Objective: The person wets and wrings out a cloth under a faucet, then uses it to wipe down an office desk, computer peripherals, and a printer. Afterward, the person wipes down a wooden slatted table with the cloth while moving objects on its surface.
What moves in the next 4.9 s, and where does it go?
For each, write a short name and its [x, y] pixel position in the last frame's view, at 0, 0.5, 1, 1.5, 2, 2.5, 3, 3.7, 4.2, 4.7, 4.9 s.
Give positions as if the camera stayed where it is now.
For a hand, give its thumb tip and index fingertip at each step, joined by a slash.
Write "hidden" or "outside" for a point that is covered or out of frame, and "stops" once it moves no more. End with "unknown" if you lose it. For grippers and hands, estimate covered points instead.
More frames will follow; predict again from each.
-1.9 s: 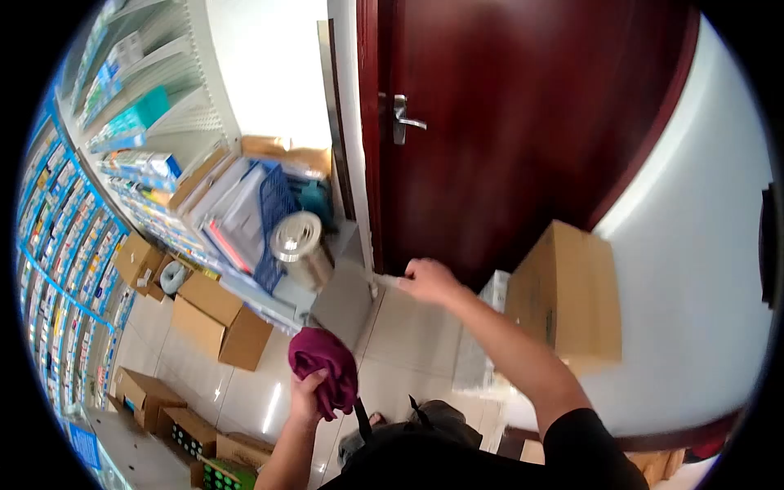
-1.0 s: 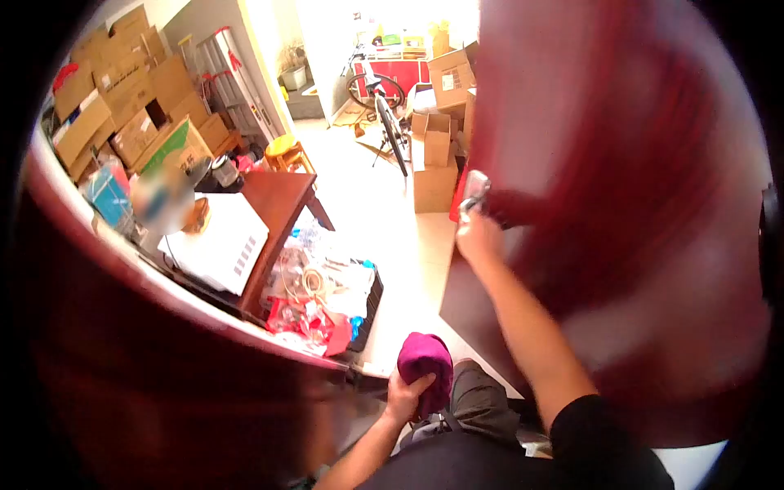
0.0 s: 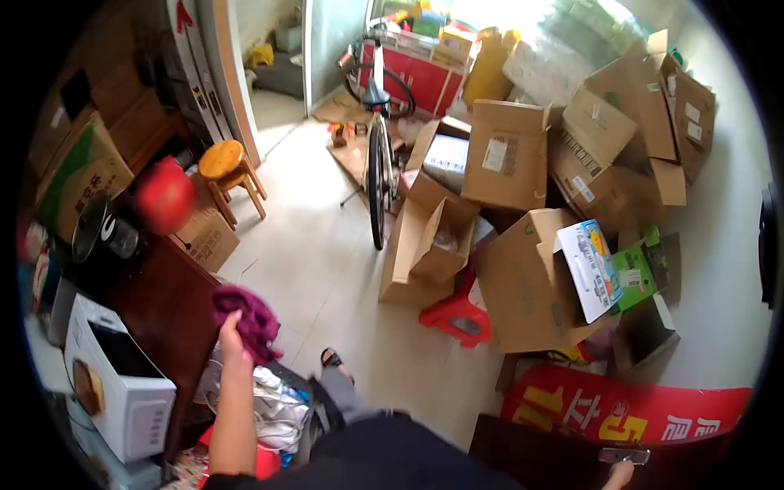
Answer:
purple cloth: [249, 321] [273, 117] [271, 42] [273, 18] [270, 14] [296, 13] [299, 17] [304, 17] stops
left hand: [241, 312]/[243, 303] [268, 113]/[270, 113] [270, 41]/[272, 43] [270, 17]/[269, 18] [266, 13]/[270, 14] outside/[287, 0] outside [299, 7]/[300, 9] [297, 3]/[300, 5] [307, 9]/[310, 9] [306, 16]/[309, 16]
right hand: [611, 462]/[614, 465] [395, 241]/[395, 246] [276, 36]/[281, 37] [277, 16]/[277, 17] [269, 9]/[270, 14] [294, 11]/[296, 14] [297, 15]/[298, 18] [303, 16]/[304, 18] [305, 9]/[307, 12] stops

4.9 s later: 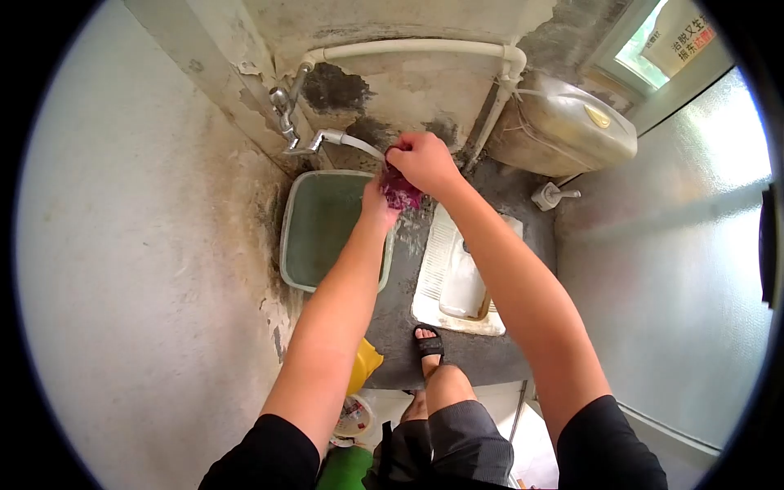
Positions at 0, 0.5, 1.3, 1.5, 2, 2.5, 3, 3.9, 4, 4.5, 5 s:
purple cloth: [399, 186] [401, 184] [385, 186] [391, 187] [402, 191] [394, 175] [380, 170] [385, 154] [381, 155] [383, 162] [362, 179]
left hand: [381, 171]/[395, 164] [373, 166]/[388, 160] [369, 164]/[382, 161] [363, 155]/[378, 158] [381, 176]/[393, 179] [367, 154]/[388, 150] [359, 167]/[392, 169] [369, 149]/[388, 145] [369, 151]/[391, 144] [373, 150]/[377, 147] [262, 131]/[257, 126]
right hand: [393, 160]/[396, 154] [376, 129]/[388, 132] [391, 160]/[373, 178] [396, 152]/[377, 169] [393, 152]/[401, 140] [403, 146]/[404, 143] [373, 168]/[382, 156] [369, 152]/[372, 148] [366, 153]/[372, 146] [385, 140]/[384, 155] [355, 157]/[369, 160]

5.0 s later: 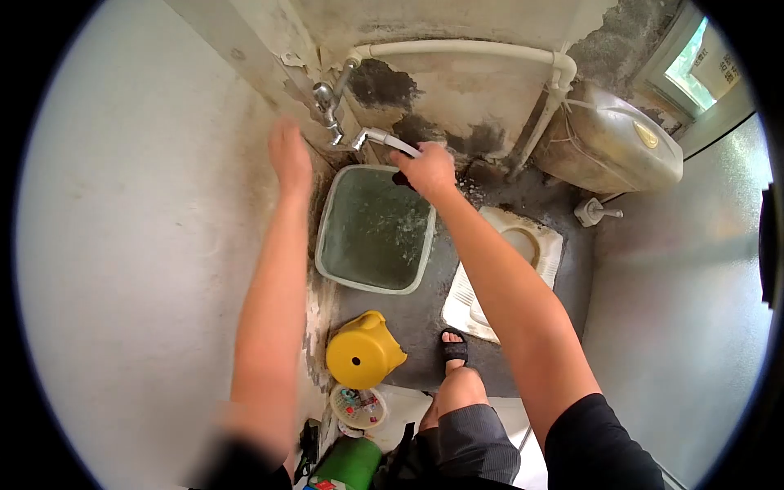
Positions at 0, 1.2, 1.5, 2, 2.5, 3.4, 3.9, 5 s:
purple cloth: [404, 178] [564, 317] [590, 353] [623, 296] [611, 274] [647, 467] hidden hidden
left hand: [303, 122]/[300, 116] [565, 320]/[571, 309] [604, 352]/[618, 353] [607, 347]/[612, 343] [612, 323]/[614, 313] [618, 481]/[625, 481] outside unknown
right hand: [398, 154]/[412, 158] [576, 285]/[573, 283] [591, 275]/[577, 279] [597, 285]/[588, 285] [605, 262]/[605, 259] [596, 469]/[595, 461] outside unknown

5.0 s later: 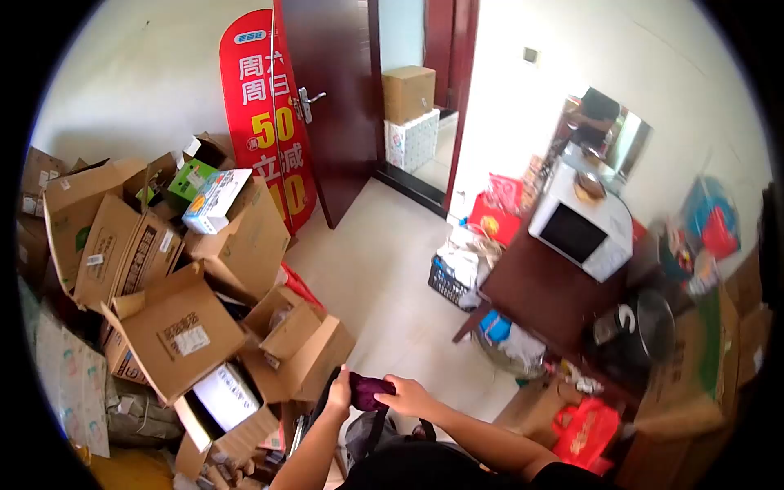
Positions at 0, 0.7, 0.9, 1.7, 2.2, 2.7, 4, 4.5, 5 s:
purple cloth: [370, 392] [408, 140] [405, 112] [444, 80] [467, 74] [452, 57] [370, 61] [332, 65] [307, 91]
left hand: [343, 365]/[358, 375] [406, 143]/[408, 142] [404, 114]/[405, 113] [442, 78]/[445, 82] [463, 77]/[463, 79] [451, 60]/[453, 61] [368, 61]/[369, 63] [332, 65]/[333, 67] [314, 95]/[310, 96]
right hand: [375, 398]/[383, 385] [400, 134]/[404, 132] [404, 105]/[406, 106] [444, 78]/[445, 79] [470, 66]/[470, 66] [452, 54]/[451, 52] [367, 59]/[366, 60] [321, 64]/[319, 65] [305, 94]/[298, 93]

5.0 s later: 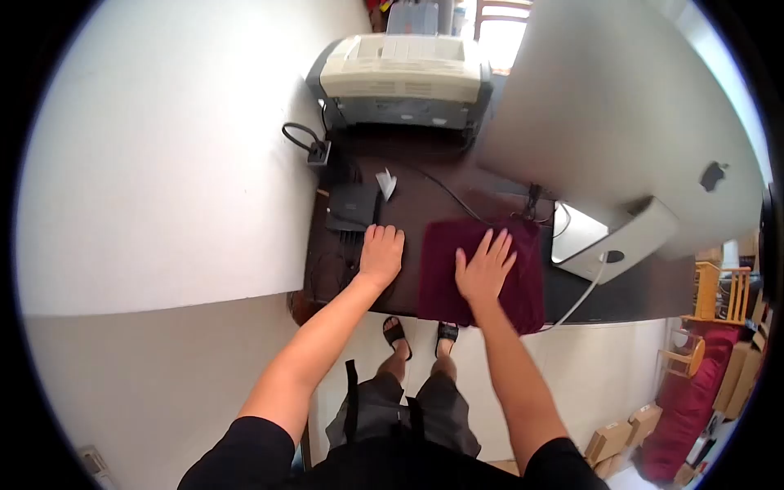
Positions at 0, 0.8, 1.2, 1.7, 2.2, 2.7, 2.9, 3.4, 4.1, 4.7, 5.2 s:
purple cloth: [481, 274] [465, 226] [440, 191] [409, 227] [377, 252] [396, 217] [414, 194] [470, 279] [506, 290] [497, 296] [542, 366]
white paper scrap: [386, 184] [386, 173] [353, 198] [315, 195] [303, 183] [311, 196] [331, 210] [364, 205] [387, 180] stops
black network box with cables: [353, 207] [353, 207] [353, 199] [334, 202] [323, 196] [333, 206] [345, 216] [346, 222] [349, 228] stops
left hand: [397, 249]/[400, 232] [374, 179]/[374, 172] [368, 206]/[342, 196] [338, 210]/[309, 192] [326, 192]/[324, 194] [339, 209]/[323, 196] [357, 228]/[326, 207] [367, 210]/[358, 202] [485, 299]/[494, 281] [451, 320]/[462, 293] [529, 374]/[532, 356]
right hand: [462, 248]/[493, 229] [437, 208]/[459, 178] [395, 162]/[417, 137] [380, 254]/[375, 218] [328, 278]/[328, 243] [364, 203]/[373, 172] [398, 175]/[411, 148] [452, 269]/[474, 238] [487, 288]/[513, 262] [472, 307]/[479, 290] [557, 366]/[560, 353]

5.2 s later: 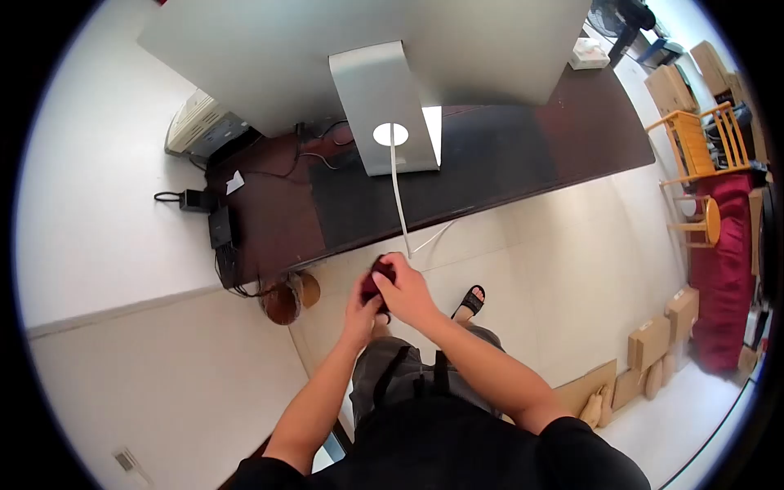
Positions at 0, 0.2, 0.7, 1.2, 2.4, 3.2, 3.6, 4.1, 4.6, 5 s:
purple cloth: [377, 282] [446, 297] [483, 182] [503, 177] [631, 136] [564, 65] [567, 85] [468, 70] [533, 88] [579, 112]
white tissue pack: [588, 54] [588, 54] [588, 54] [588, 54] [588, 54] [596, 52] [605, 44] [555, 166] [494, 149] [524, 118]
left hand: [377, 295]/[372, 274] [422, 283]/[425, 276] [380, 233]/[358, 212] [391, 253]/[381, 230] [606, 206]/[604, 195] [619, 63]/[611, 35] [619, 61]/[606, 30] [577, 182]/[548, 165] [501, 154]/[467, 148] [558, 136]/[541, 126]
right hand: [378, 276]/[386, 262] [453, 272]/[452, 250] [475, 179]/[488, 151] [482, 172]/[483, 143] [644, 122]/[645, 118] [563, 87]/[558, 64] [581, 108]/[564, 86] [482, 85]/[459, 75] [543, 94]/[525, 81] [589, 120]/[572, 109]

